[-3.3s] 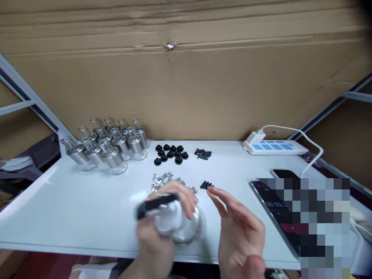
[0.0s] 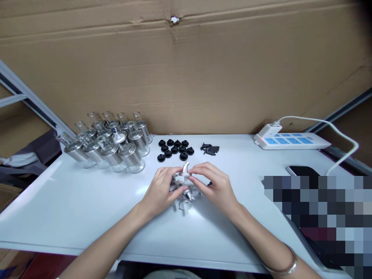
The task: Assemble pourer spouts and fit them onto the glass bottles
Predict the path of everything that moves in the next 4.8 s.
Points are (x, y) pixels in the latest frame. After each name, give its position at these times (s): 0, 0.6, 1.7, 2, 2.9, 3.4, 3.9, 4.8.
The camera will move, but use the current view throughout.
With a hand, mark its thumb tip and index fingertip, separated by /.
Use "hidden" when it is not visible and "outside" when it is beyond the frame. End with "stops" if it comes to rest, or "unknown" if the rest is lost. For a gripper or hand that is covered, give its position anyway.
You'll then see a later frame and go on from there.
metal pourer spout: (184, 175) (192, 185) (190, 184) stops
small black spout tip: hidden hidden hidden (211, 180) (207, 179) (206, 167) (199, 172) (198, 176)
left hand: (185, 185)/(183, 171) (191, 199)/(194, 190) stops
right hand: (191, 176)/(188, 174) (194, 179)/(191, 178) (214, 174)/(213, 179) (212, 179)/(210, 182) (206, 180)/(205, 182) (205, 167)/(200, 165) (199, 174)/(201, 170) (198, 178)/(199, 175)

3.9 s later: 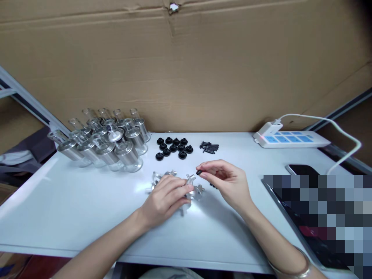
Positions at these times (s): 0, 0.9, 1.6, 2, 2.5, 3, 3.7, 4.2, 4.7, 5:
metal pourer spout: (188, 182) (190, 182) (189, 181) (188, 179) (189, 179) (190, 180) (205, 171) (205, 171) (209, 166) (203, 169)
round black stopper: (182, 154) (182, 154) (182, 154) (182, 154) (182, 154) (182, 154) (182, 154) (185, 153) (190, 175) (189, 177)
left hand: (188, 201)/(194, 189) (189, 201)/(195, 190) (188, 201)/(193, 188) (187, 199)/(193, 186) (187, 200)/(195, 186) (190, 198)/(198, 186) (184, 156)/(182, 150) (183, 154)/(181, 152) (182, 178)/(184, 174) (182, 181)/(183, 177)
right hand: (199, 174)/(200, 170) (197, 178)/(199, 175) (201, 178)/(193, 174) (199, 180)/(190, 173) (202, 179)/(191, 172) (192, 178)/(193, 184) (209, 166)/(207, 168) (209, 165)/(208, 167) (215, 161)/(213, 164) (209, 166)/(210, 169)

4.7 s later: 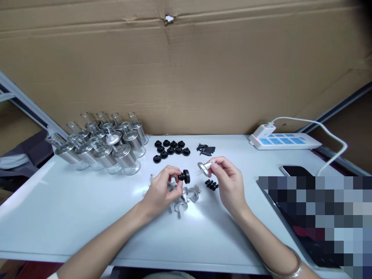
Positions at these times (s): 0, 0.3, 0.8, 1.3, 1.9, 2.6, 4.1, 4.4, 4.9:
metal pourer spout: (205, 168) (199, 171) (195, 172) (193, 172) (191, 177) (189, 181) (185, 176) stops
left hand: (178, 180)/(180, 176) (179, 183)/(179, 179) (178, 182)/(177, 178) (178, 181)/(182, 172) (179, 181)/(185, 175) (182, 185)/(188, 181) (185, 184)/(181, 177) (186, 186)/(183, 176) (185, 188)/(182, 177)
right hand: (210, 163)/(209, 166) (204, 168)/(205, 171) (201, 170)/(203, 173) (197, 172)/(200, 174) (194, 177)/(193, 179) (191, 179)/(192, 184) (189, 185)/(184, 174) (189, 185)/(183, 174) (189, 187)/(181, 174)

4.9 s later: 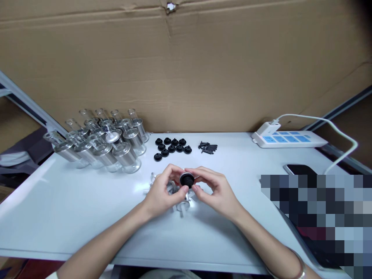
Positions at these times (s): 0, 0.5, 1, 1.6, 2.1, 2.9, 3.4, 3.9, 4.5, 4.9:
metal pourer spout: (187, 177) (187, 178) (188, 181) (188, 182) (188, 180) (188, 174) (185, 182) stops
small black spout tip: hidden hidden hidden hidden hidden (188, 164) (189, 176) (187, 179) (186, 178) (182, 174)
black spout flap lever: hidden hidden hidden hidden hidden hidden hidden (206, 152) (208, 160) (205, 156)
left hand: (187, 187)/(184, 176) (187, 186)/(183, 180) (186, 193)/(183, 185) (185, 195)/(183, 186) (186, 193)/(184, 185) (189, 181)/(187, 177) (190, 184)/(189, 180) (190, 185)/(189, 187) (189, 184)/(187, 188) (192, 182)/(187, 184)
right hand: (191, 186)/(183, 173) (192, 186)/(184, 176) (194, 193)/(186, 183) (194, 193)/(187, 185) (193, 191)/(190, 184) (192, 177)/(194, 176) (190, 179)/(189, 180) (210, 153)/(205, 152) (208, 160)/(203, 162) (207, 158)/(203, 160)

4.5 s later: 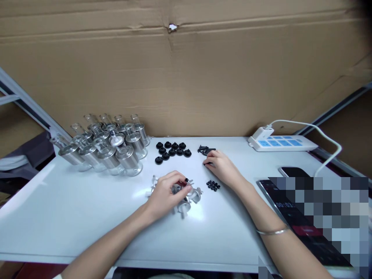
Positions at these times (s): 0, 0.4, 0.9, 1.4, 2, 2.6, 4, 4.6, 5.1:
metal pourer spout: (184, 187) (187, 186) (184, 183) (184, 184) (184, 183) (180, 181) (180, 181) (182, 183) (194, 170)
small black spout tip: (187, 180) (184, 176) (185, 174) (187, 178) (185, 177) (179, 170) (177, 169) hidden hidden
round black stopper: hidden hidden hidden hidden hidden hidden (180, 190) (187, 183) (192, 177)
black spout flap lever: (207, 163) (205, 159) (193, 175) (191, 181) (189, 179) (185, 174) (180, 170) (184, 175) (198, 160)
left hand: (190, 186)/(188, 189) (192, 183)/(188, 186) (188, 181)/(187, 180) (188, 183)/(188, 180) (185, 181)/(186, 178) (181, 175)/(181, 171) (181, 171)/(175, 171) (182, 179)/(184, 176) (93, 141)/(86, 139)
right hand: (207, 163)/(203, 165) (207, 161)/(202, 163) (190, 172)/(191, 173) (188, 179)/(187, 181) (191, 177)/(186, 177) (184, 191)/(181, 170) (182, 195)/(183, 178) (179, 190)/(184, 177) (193, 173)/(195, 173)

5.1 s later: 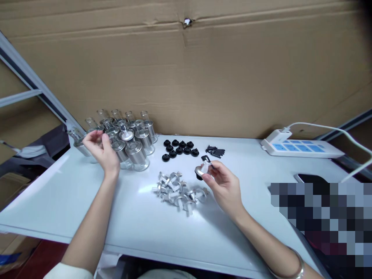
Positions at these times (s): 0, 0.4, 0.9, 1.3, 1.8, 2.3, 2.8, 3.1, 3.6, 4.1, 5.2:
steel-sleeved glass bottle: (119, 150) (117, 149) (105, 159) (207, 161) (209, 166) (207, 169) (206, 168) (205, 169) (205, 168) (204, 171) (205, 172)
metal pourer spout: (202, 169) (207, 166) (228, 160) (237, 156) (227, 154) (219, 141) (214, 144) (213, 146) (210, 149) (209, 152) (209, 153)
round black stopper: (199, 176) (203, 174) (222, 167) (230, 162) (223, 156) (216, 149) hidden hidden hidden hidden hidden
black spout flap lever: (206, 159) (211, 155) (235, 149) (247, 147) (235, 149) (223, 131) (218, 134) (215, 138) (210, 141) (210, 143) (209, 145)
left hand: (105, 135)/(98, 133) (109, 135)/(110, 132) (59, 142)/(70, 131) (208, 142)/(206, 134) (215, 151)/(210, 145) (218, 152)/(209, 151) (219, 153)/(208, 151) (216, 154)/(207, 151) (207, 143)/(212, 156) (209, 142)/(211, 161) (207, 144)/(205, 161)
right hand: (201, 172)/(203, 173) (208, 169)/(209, 171) (232, 160)/(227, 162) (240, 159)/(235, 157) (225, 158)/(229, 152) (222, 137)/(216, 139) (217, 141)/(213, 145) (215, 144)/(211, 145) (211, 147)/(208, 150) (212, 146)/(204, 156) (214, 149)/(201, 151)

